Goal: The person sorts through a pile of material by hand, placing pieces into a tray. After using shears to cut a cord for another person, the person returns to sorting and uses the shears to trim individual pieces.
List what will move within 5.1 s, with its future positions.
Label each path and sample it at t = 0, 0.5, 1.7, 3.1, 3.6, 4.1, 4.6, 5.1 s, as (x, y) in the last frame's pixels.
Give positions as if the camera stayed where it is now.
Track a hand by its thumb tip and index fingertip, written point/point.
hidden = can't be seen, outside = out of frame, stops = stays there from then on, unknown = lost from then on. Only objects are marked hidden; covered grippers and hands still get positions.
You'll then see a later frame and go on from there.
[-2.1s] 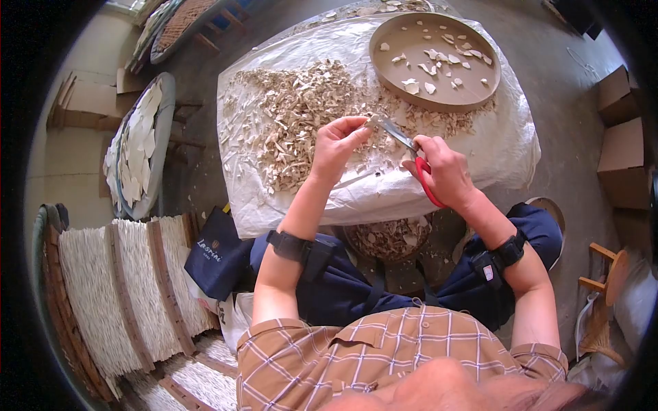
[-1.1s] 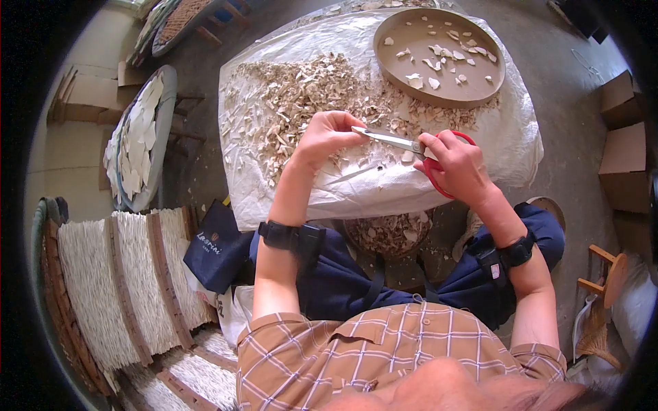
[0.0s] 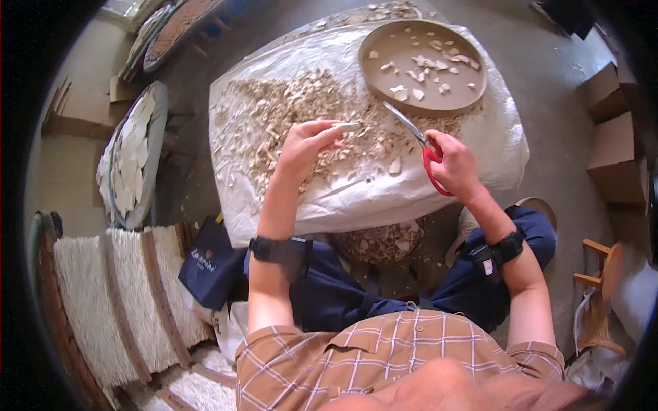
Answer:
red-handled shears: (428, 146) (481, 126) (476, 131) stops
thin white slice: (349, 126) (398, 88) hidden hidden hidden hidden hidden hidden
left hand: (341, 132)/(345, 127) (390, 110)/(389, 97) (299, 140)/(302, 138) (312, 137)/(302, 112) (306, 122)/(307, 118) (333, 124)/(334, 119) (312, 137)/(313, 135) (349, 123)/(351, 121)
right hand: (426, 153)/(429, 134) (476, 129)/(487, 124) (422, 144)/(426, 145) (427, 107)/(418, 101) (411, 110)/(403, 108) (396, 119)/(390, 118) (409, 118)/(402, 116) (393, 129)/(387, 128)

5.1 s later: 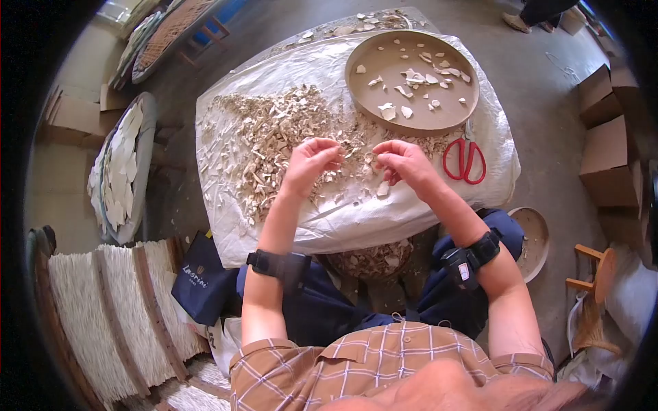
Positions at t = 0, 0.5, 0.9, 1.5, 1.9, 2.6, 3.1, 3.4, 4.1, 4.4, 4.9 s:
small pale chip: (338, 154) (364, 160) (394, 165) (405, 127) (403, 126) hidden hidden hidden hidden hidden hidden
brown and white bark-edged piece: hidden hidden hidden hidden hidden (373, 152) (368, 154) (357, 157) (354, 171) (350, 168) (354, 150)
left hand: (334, 148)/(337, 145) (361, 159)/(361, 157) (353, 168)/(355, 162) (314, 154)/(317, 147) (322, 161)/(323, 153) (348, 181)/(345, 170) (338, 185)/(332, 176) (347, 173)/(344, 164) (347, 172)/(349, 174) (342, 166)/(349, 170) (349, 163)/(361, 165)
right hand: (380, 155)/(374, 153) (369, 164)/(366, 161) (400, 163)/(391, 166) (419, 126)/(404, 123) (412, 129)/(405, 125) (379, 158)/(378, 147) (379, 167)/(375, 155) (363, 163)/(364, 167) (356, 174)/(358, 171) (355, 172)/(355, 162) (358, 152)/(357, 149)

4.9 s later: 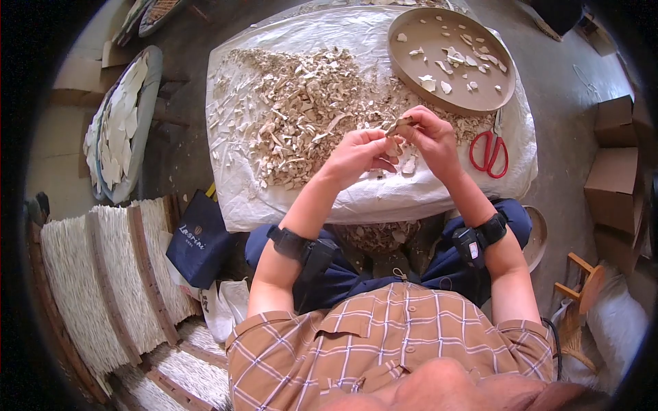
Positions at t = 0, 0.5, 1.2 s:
brown and white bark-edged piece: (397, 126) (385, 127) (387, 147)
left hand: (390, 138)/(400, 142) (375, 122)/(381, 122) (383, 153)/(382, 149)
right hand: (401, 129)/(401, 126) (396, 132)/(392, 134) (392, 151)/(393, 151)

